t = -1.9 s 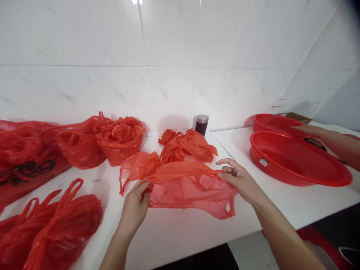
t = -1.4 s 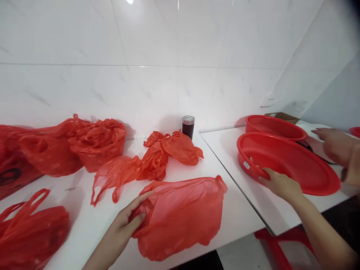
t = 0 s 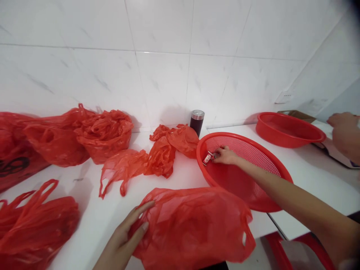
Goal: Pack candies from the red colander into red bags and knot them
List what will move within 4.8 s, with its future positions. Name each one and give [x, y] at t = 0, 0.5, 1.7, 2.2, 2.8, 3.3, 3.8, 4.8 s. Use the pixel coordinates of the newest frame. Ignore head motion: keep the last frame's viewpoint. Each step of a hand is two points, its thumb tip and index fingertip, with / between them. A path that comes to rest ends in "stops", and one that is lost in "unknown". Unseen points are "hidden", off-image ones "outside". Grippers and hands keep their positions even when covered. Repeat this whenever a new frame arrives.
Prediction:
thin red plastic bag: [194, 227] [193, 228] [181, 209] [178, 214] [156, 205] [138, 214] [153, 252] [140, 237]
bunch of red candy packets: [216, 155] [227, 147] [184, 213] [184, 213] hidden hidden hidden hidden
small red and white candy: [207, 159] [207, 159] [210, 159] [187, 183] hidden hidden hidden hidden
left hand: [148, 220]/[154, 202] [147, 220]/[152, 202] [145, 215]/[135, 195] [141, 215]/[140, 216] [85, 206]/[83, 203] [66, 181]/[64, 177] [166, 196]/[167, 193] [158, 206]/[164, 209]
right hand: [213, 161]/[215, 154] [221, 143]/[221, 146] [211, 165]/[209, 160] [187, 197]/[180, 193] [224, 162]/[216, 166] [219, 149]/[216, 160] [151, 174]/[119, 203] [163, 209]/[157, 206]

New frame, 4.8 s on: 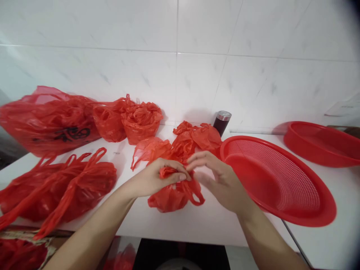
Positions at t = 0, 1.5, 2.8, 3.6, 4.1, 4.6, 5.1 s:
thin red plastic bag: [172, 193] [179, 197] [181, 190] [179, 190] [182, 187] [189, 183] [181, 191]
left hand: [185, 177]/[189, 181] [166, 178]/[167, 184] [168, 174]/[165, 181] [154, 171]/[149, 185] [165, 175]/[168, 172] [173, 179]/[176, 165] [179, 183]/[177, 159]
right hand: [192, 177]/[187, 174] [188, 193]/[184, 179] [197, 186]/[199, 186] [200, 176]/[211, 186] [201, 177]/[210, 184] [209, 173]/[217, 179] [189, 180]/[199, 177]

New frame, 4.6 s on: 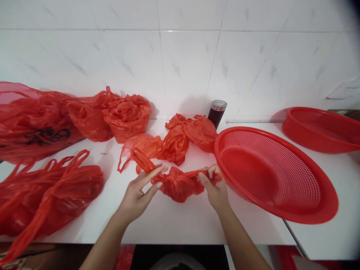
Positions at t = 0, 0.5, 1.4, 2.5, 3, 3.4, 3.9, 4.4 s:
thin red plastic bag: [179, 185] [169, 196] [164, 201] [168, 205] [169, 210] [166, 202] [164, 187] [167, 201]
left hand: [161, 183]/[164, 166] [168, 186]/[164, 160] [168, 190]/[166, 163] [166, 191]/[159, 168] [171, 190]/[156, 161] [162, 191]/[149, 162] [148, 196]/[144, 177] [166, 189]/[169, 179]
right hand: [200, 172]/[209, 179] [179, 181]/[190, 178] [189, 171]/[197, 164] [177, 178]/[175, 183] [181, 174]/[180, 180] [188, 169]/[184, 170] [181, 174]/[177, 174] [180, 178]/[177, 179]

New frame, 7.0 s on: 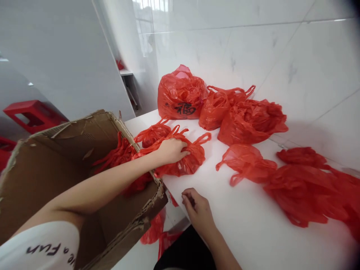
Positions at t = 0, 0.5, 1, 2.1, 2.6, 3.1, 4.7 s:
knotted red candy bag: [187, 158] [121, 170] [143, 192] hidden [135, 176] [135, 173] hidden
left hand: [191, 153]/[184, 153] [115, 155]/[125, 155] [146, 186]/[146, 184] unknown
right hand: [184, 197]/[182, 197] [184, 198]/[182, 199] [184, 197]/[182, 199] [146, 219]/[153, 198] [152, 211]/[153, 197] stops

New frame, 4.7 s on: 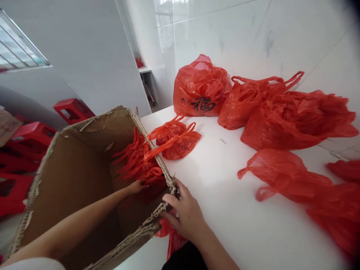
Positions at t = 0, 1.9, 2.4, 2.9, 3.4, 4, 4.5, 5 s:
knotted red candy bag: [181, 145] [156, 186] [153, 184] [148, 181] stops
knotted red candy bag: [169, 132] [169, 132] [169, 132] [169, 132] [168, 134] [144, 191] [160, 201] [156, 200]
right hand: [163, 213]/[163, 200] [168, 210]/[163, 198] stops

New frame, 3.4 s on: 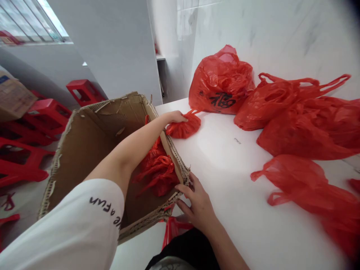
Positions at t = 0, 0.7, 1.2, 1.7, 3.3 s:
knotted red candy bag: [184, 126] [157, 179] [167, 190] [164, 188] [164, 182]
left hand: [190, 120]/[185, 120] [160, 174]/[161, 179] [173, 189]/[174, 187] [163, 178]/[163, 174] [156, 146]/[153, 143]

